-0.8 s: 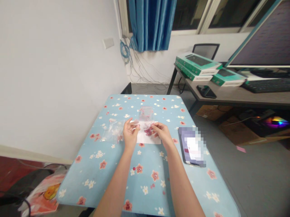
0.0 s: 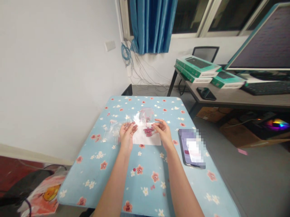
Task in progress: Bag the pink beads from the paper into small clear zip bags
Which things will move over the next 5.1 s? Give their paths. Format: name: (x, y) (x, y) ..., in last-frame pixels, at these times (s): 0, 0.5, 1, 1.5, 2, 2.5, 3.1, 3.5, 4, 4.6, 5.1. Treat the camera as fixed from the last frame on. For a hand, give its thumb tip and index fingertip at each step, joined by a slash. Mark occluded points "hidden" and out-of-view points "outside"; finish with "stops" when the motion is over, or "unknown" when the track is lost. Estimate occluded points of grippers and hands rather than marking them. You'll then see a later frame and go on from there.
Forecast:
small clear zip bag: (140, 120) (110, 127) (113, 132) stops
small clear zip bag: hidden hidden hidden (147, 116) (147, 115) (143, 123) (144, 128) stops
left hand: (133, 124)/(128, 125) (110, 131)/(100, 129) (137, 123)/(140, 118) (145, 120)/(146, 120) (142, 114)/(143, 114) (134, 124)/(133, 124) (136, 125)/(135, 126) (138, 127)/(132, 124) (146, 132)/(146, 129) (145, 131)/(146, 130) (144, 131)/(145, 132)
right hand: (153, 125)/(155, 121) (161, 123)/(161, 121) (161, 123)/(162, 121) (161, 122)/(162, 121) (161, 123)/(161, 121) (152, 127)/(149, 130) (151, 128)/(151, 132) (149, 130)/(151, 130) (146, 132)/(146, 133) stops

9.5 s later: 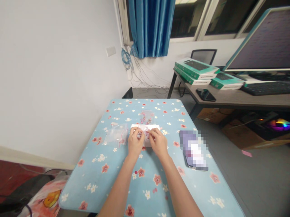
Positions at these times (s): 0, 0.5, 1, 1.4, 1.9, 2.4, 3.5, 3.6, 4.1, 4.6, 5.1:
left hand: (142, 133)/(144, 133) (144, 133)/(146, 132) (140, 131)/(141, 128) (136, 129)/(137, 126) (136, 129)/(136, 124) (135, 129)/(137, 124) (137, 129)/(137, 123) (138, 129)/(136, 122) (138, 129)/(134, 122) stops
right hand: (151, 134)/(146, 133) (146, 131)/(145, 131) (147, 128)/(146, 131) (150, 127)/(150, 130) (151, 126)/(150, 130) stops

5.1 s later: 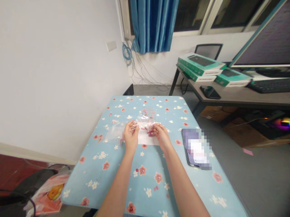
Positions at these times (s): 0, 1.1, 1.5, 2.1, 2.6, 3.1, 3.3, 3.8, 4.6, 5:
small clear zip bag: (145, 125) (145, 126) (145, 126) (145, 126) (141, 121) (129, 118) (110, 125) (118, 131) stops
left hand: (139, 126)/(134, 121) (140, 126)/(135, 121) (140, 126)/(136, 121) (139, 126)/(135, 121) (135, 125)/(131, 121) (125, 124)/(118, 121) (109, 128)/(101, 124) (113, 131)/(109, 124) (122, 129)/(122, 127) (134, 129)/(135, 127)
right hand: (153, 125)/(154, 127) (153, 125)/(154, 127) (153, 125)/(154, 128) (154, 125)/(155, 126) (159, 128)/(158, 126) (158, 133)/(157, 132) (164, 156)/(163, 153) (163, 158)/(162, 159) (160, 127)/(159, 126) (166, 124)/(166, 125)

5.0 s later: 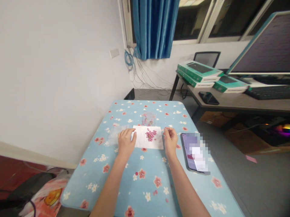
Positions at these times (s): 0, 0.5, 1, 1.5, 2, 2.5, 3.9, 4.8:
small clear zip bag: (149, 119) (149, 119) (149, 119) (149, 119) (149, 118) (148, 127) (147, 129) (148, 130)
left hand: (134, 133)/(135, 130) (147, 122)/(147, 119) (146, 121)/(148, 122) (147, 120)/(147, 119) (146, 117)/(147, 118) (140, 128)/(139, 129) (147, 133)/(148, 133) (148, 137)/(149, 137)
right hand: (165, 129)/(165, 129) (166, 129)/(166, 128) (166, 129)/(165, 128) (166, 128)/(165, 129) (166, 128)/(165, 129) (158, 130)/(155, 131) (150, 136)/(147, 134) (154, 136)/(153, 137)

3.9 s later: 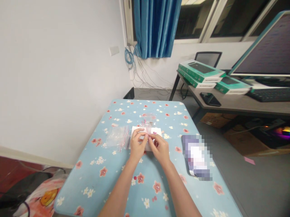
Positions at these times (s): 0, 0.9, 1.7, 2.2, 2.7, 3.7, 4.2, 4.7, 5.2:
left hand: (147, 135)/(148, 135) (147, 139)/(149, 139) (144, 136)/(144, 137) (144, 135)/(145, 135) (140, 134)/(141, 131) (139, 134)/(142, 132) (137, 134)/(141, 131) (138, 133)/(141, 130) (140, 133)/(141, 130)
right hand: (150, 139)/(147, 136) (154, 138)/(152, 139) (148, 140)/(147, 137) (150, 137)/(148, 136) (155, 134)/(153, 134) (153, 133)/(153, 134) (153, 133)/(153, 135) stops

